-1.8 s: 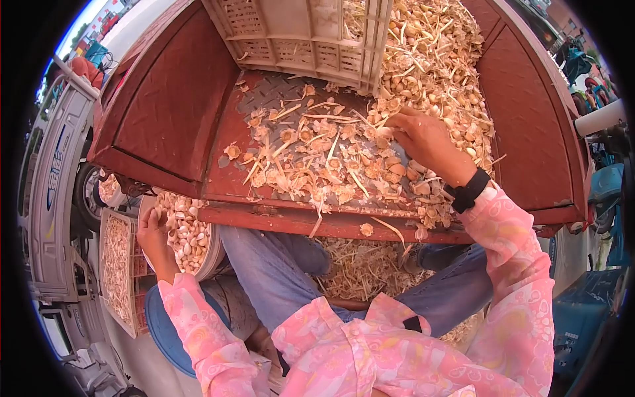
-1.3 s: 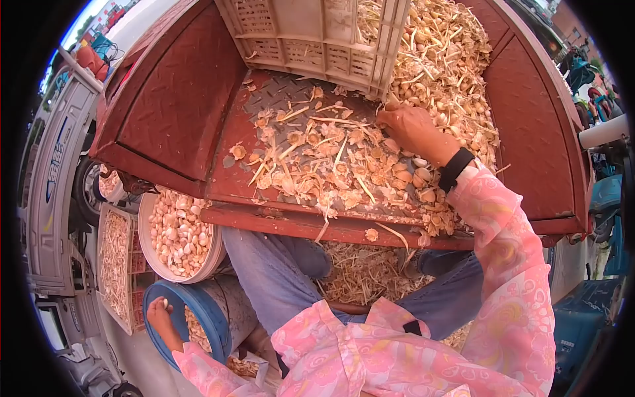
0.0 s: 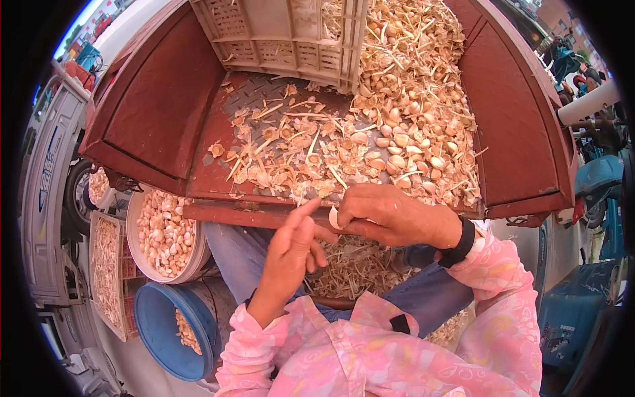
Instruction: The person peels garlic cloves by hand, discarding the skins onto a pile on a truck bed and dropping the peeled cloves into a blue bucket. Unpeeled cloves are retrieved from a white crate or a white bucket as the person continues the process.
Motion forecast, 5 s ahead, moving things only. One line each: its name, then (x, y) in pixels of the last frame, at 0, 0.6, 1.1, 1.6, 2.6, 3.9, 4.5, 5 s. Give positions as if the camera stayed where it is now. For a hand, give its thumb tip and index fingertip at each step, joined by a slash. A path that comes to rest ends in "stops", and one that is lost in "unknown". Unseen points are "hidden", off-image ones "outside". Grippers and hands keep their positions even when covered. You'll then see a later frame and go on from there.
curved garlic clove: (334, 217) (338, 175) hidden hidden hidden hidden hidden hidden
small garlic clove: hidden hidden (367, 163) (348, 165) (356, 195) (383, 181) (371, 164) (362, 150)
left hand: (309, 219)/(317, 202) (329, 164)/(342, 166) (369, 160)/(370, 157) (336, 153)/(351, 160) (362, 198)/(366, 190) (373, 183)/(383, 180) (447, 391)/(480, 382) (355, 147)/(365, 140)
right hand: (356, 226)/(357, 220) (396, 147)/(397, 145) (374, 171)/(370, 159) (366, 140)/(367, 134) (369, 198)/(370, 188) (415, 137)/(413, 131) (385, 151)/(383, 146) (403, 139)/(399, 133)

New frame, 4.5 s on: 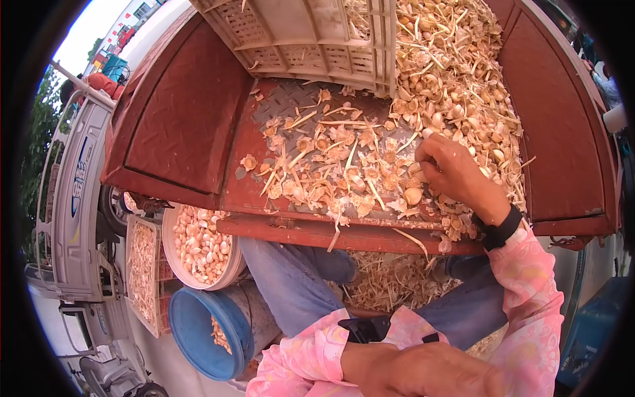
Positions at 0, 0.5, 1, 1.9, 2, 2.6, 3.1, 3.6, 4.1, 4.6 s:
small garlic clove: (413, 191) (402, 174) (388, 178) hidden hidden hidden hidden hidden hidden hidden
small garlic clove: hidden hidden hidden (404, 163) (404, 167) (242, 202) hidden hidden hidden hidden
pinkish garlic clove: hidden hidden hidden hidden hidden hidden hidden (417, 164) (363, 140) hidden
white garlic clove: hidden hidden hidden hidden hidden hidden hidden (441, 169) (441, 156) (440, 142)
left hand: outside (394, 172)/(405, 161) (386, 156)/(397, 159) (403, 172)/(403, 162) (404, 174)/(404, 168) (240, 207)/(242, 198) (359, 195)/(366, 172) (414, 171)/(408, 164) (370, 143)/(363, 137) outside
right hand: (428, 164)/(426, 159) (447, 149)/(442, 142) (437, 147)/(434, 143) (413, 171)/(416, 165) (416, 175)/(418, 168) (447, 152)/(451, 149) (446, 149)/(446, 144) (458, 155)/(456, 152) (439, 173)/(436, 168) (449, 140)/(445, 146)

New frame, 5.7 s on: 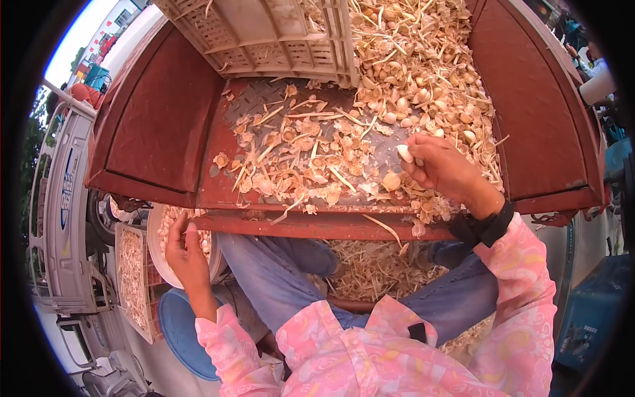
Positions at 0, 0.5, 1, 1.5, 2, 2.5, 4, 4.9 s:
white garlic clove: (405, 153) (392, 195) (329, 202) (255, 211) (187, 220) hidden hidden hidden
pale garlic clove: hidden hidden hidden hidden (384, 145) hidden (393, 174) (244, 358)
left hand: (190, 225)/(186, 211) (385, 197)/(389, 189) outside outside (179, 224)/(186, 204) (270, 163)/(274, 145) (384, 178)/(387, 170) (226, 351)/(247, 346)
right hand: (412, 148)/(407, 157) (396, 175)/(401, 177) (395, 174)/(400, 164) (392, 122)/(391, 112) (385, 144)/(386, 155) outside (432, 166)/(420, 175) (403, 191)/(418, 202)

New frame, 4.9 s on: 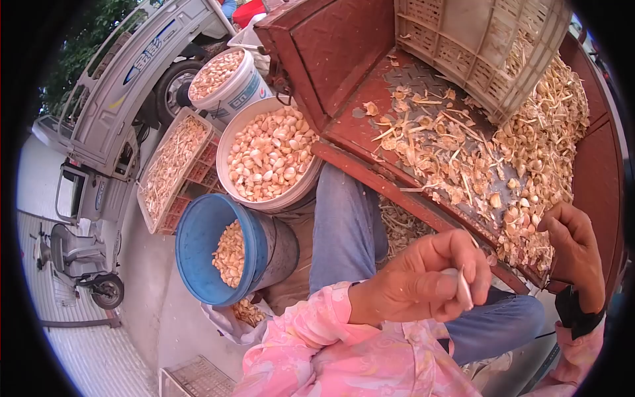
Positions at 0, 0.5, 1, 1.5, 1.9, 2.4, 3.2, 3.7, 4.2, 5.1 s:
pale garlic clove: (463, 291) (413, 319) (336, 347) (245, 362) hidden hidden hidden hidden hidden hidden
yellowish garlic clove: hidden hidden hidden hidden hidden hidden (510, 205) (496, 222) hidden hidden
round yellowish garlic clove: (518, 185) (518, 185) (518, 185) (518, 185) (518, 185) (518, 185) (518, 185) (518, 185) (518, 185) (505, 196)
left hand: (449, 281)/(464, 280) (246, 393)/outside (241, 388)/outside (244, 362)/(261, 368) (223, 191)/(228, 185) (196, 304)/(197, 303) (504, 207)/(510, 198) (500, 229)/(500, 218) (509, 224)/(517, 215) (401, 160)/(395, 139)
right hand: (547, 220)/(545, 232) (307, 162)/(309, 138) (370, 289)/(367, 259) (392, 306)/(386, 289) (404, 315)/(403, 299) (428, 306)/(423, 294) (524, 210)/(527, 202) (502, 226)/(510, 225) (529, 207)/(531, 207) (508, 200)/(506, 194)

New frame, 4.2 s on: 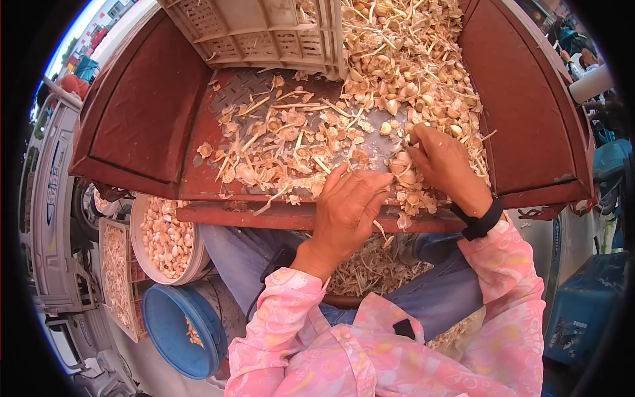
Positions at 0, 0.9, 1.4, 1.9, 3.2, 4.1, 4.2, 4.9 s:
round yellowish garlic clove: (386, 128) (358, 157) (367, 193) (289, 238) hidden hidden hidden hidden
curved dry garlic stem: (380, 228) (380, 228) (380, 228) (364, 215) (375, 224) stops
left hand: (381, 186)/(385, 171) (211, 202)/(206, 182) (372, 199)/(370, 181) (292, 244)/(286, 227) (380, 186)/(378, 173) (376, 179)/(382, 174) (371, 180)/(378, 176) (209, 199)/(187, 170)
right hand: (414, 144)/(417, 141) (369, 158)/(364, 152) (381, 193)/(381, 188) (380, 228)/(390, 224) (388, 186)/(392, 176) (390, 184)/(390, 177) (392, 170)/(388, 175) (368, 162)/(355, 140)

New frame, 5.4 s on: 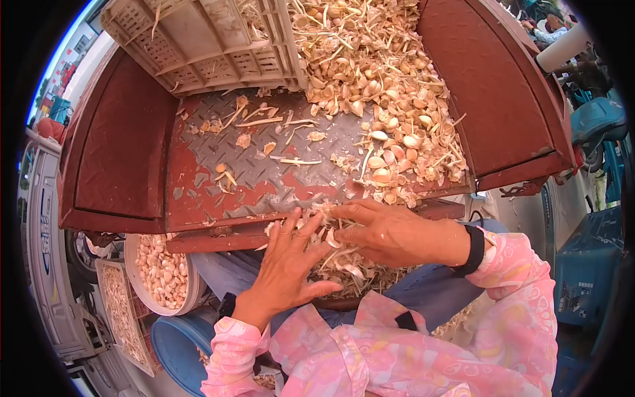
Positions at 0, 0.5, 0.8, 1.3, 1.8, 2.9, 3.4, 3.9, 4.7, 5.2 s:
tan garlic clove: hidden hidden (360, 169) (371, 176) hidden hidden hidden hidden hidden hidden
large white garlic clove: (377, 162) (377, 162) (377, 162) (377, 162) (377, 162) (377, 162) (354, 169) (451, 342) (388, 238) (356, 192)
left hand: (336, 285)/(328, 239) (378, 184)/(377, 173) (363, 168)/(357, 165) (365, 172)/(369, 168) outside (356, 142)/(351, 133) (347, 169)/(348, 157) (440, 351)/(450, 335) outside (360, 194)/(359, 177)
right hand: (364, 241)/(342, 226) (418, 172)/(415, 167) (414, 167)/(412, 162) (402, 166)/(400, 157) (397, 170)/(396, 160) (391, 153)/(391, 145) (377, 178)/(377, 173) (394, 142)/(392, 136) (386, 146)/(377, 135) (389, 142)/(387, 142)

